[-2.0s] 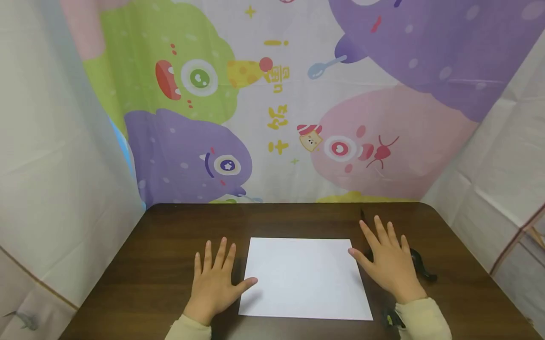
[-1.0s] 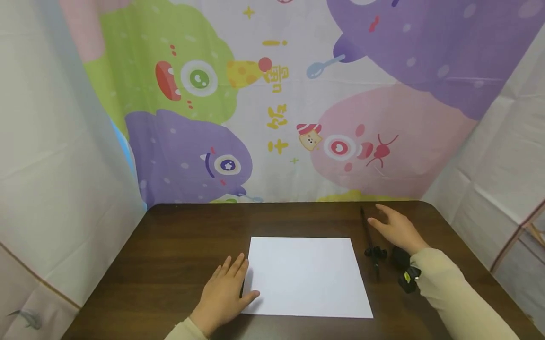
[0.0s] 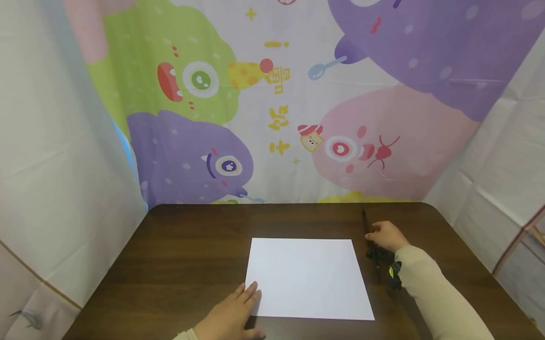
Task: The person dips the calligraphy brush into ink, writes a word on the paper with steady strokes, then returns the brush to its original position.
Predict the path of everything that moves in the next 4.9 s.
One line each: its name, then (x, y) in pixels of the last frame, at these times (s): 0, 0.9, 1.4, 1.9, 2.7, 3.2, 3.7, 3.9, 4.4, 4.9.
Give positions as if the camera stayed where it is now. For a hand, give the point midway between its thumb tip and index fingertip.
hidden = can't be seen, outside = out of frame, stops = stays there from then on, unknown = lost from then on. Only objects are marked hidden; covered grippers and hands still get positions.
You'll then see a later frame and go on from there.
dark calligraphy brush: (371, 244) (370, 243) (372, 238) (379, 229) (400, 205) (427, 198) (450, 208) (453, 213) (450, 222) (452, 222)
right hand: (363, 228) (362, 232) (364, 228) (371, 216) (388, 198) (413, 196) (432, 207) (435, 212) (432, 221) (435, 221)

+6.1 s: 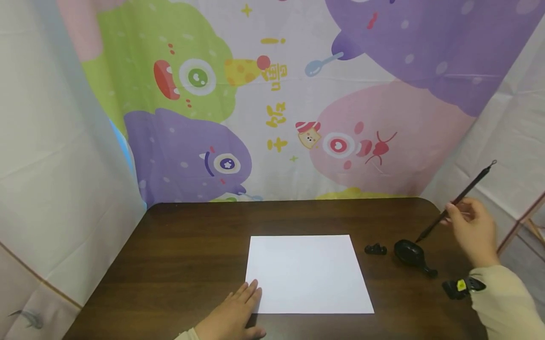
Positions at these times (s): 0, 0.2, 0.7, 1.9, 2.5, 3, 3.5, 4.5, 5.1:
dark calligraphy brush: (453, 205) (444, 199) (407, 191) (320, 198) (297, 205) (281, 211) (271, 215) (267, 220) (265, 223)
right hand: (436, 203) (427, 199) (393, 193) (311, 200) (290, 207) (275, 212) (265, 215) (262, 219) (260, 222)

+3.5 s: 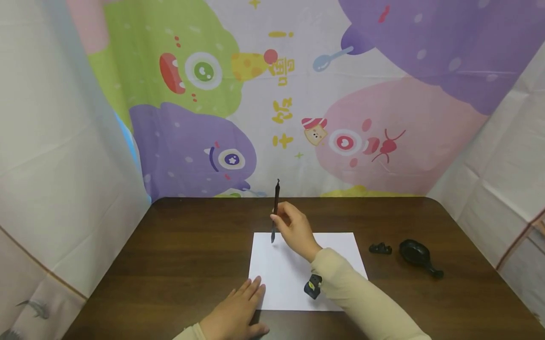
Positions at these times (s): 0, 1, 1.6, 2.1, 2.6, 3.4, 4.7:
dark calligraphy brush: (275, 212) (271, 217) (269, 220) (268, 221) (267, 225) (266, 229) (277, 213)
right hand: (270, 212) (266, 216) (265, 219) (263, 221) (263, 223) (261, 228) (272, 213)

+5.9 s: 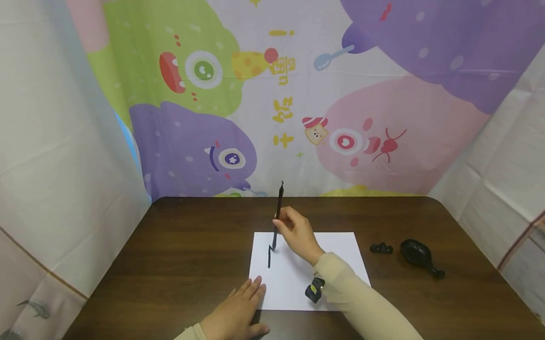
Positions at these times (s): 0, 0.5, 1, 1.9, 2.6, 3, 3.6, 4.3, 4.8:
dark calligraphy brush: (278, 218) (280, 220) (283, 224) (287, 222) (286, 222) (287, 220) (287, 216) (288, 212) (288, 210)
right hand: (272, 217) (274, 220) (276, 222) (281, 221) (281, 221) (281, 219) (281, 214) (281, 211) (282, 209)

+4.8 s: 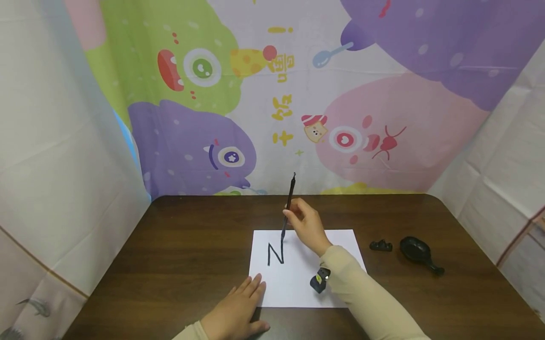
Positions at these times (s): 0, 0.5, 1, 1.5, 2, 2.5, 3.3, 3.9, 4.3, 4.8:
dark calligraphy brush: (288, 209) (295, 208) (294, 214) (293, 215) (293, 216) (293, 218) (294, 220) (297, 223) stops
right hand: (282, 208) (287, 208) (287, 213) (286, 214) (286, 215) (287, 216) (287, 220) (289, 223) stops

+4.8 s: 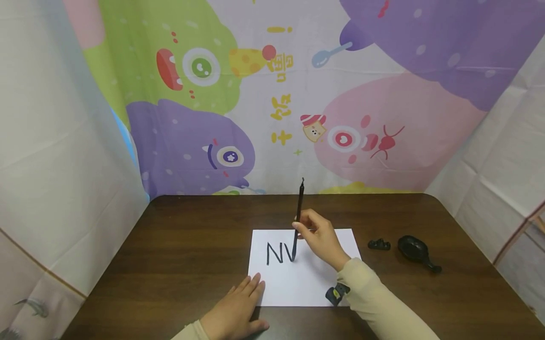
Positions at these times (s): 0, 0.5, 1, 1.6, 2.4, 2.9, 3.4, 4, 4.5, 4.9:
dark calligraphy brush: (298, 221) (298, 220) (298, 218) (298, 214) (298, 211) (304, 209) (303, 212) (301, 215) stops
right hand: (291, 221) (291, 220) (290, 217) (291, 212) (292, 210) (297, 208) (296, 211) (295, 214) stops

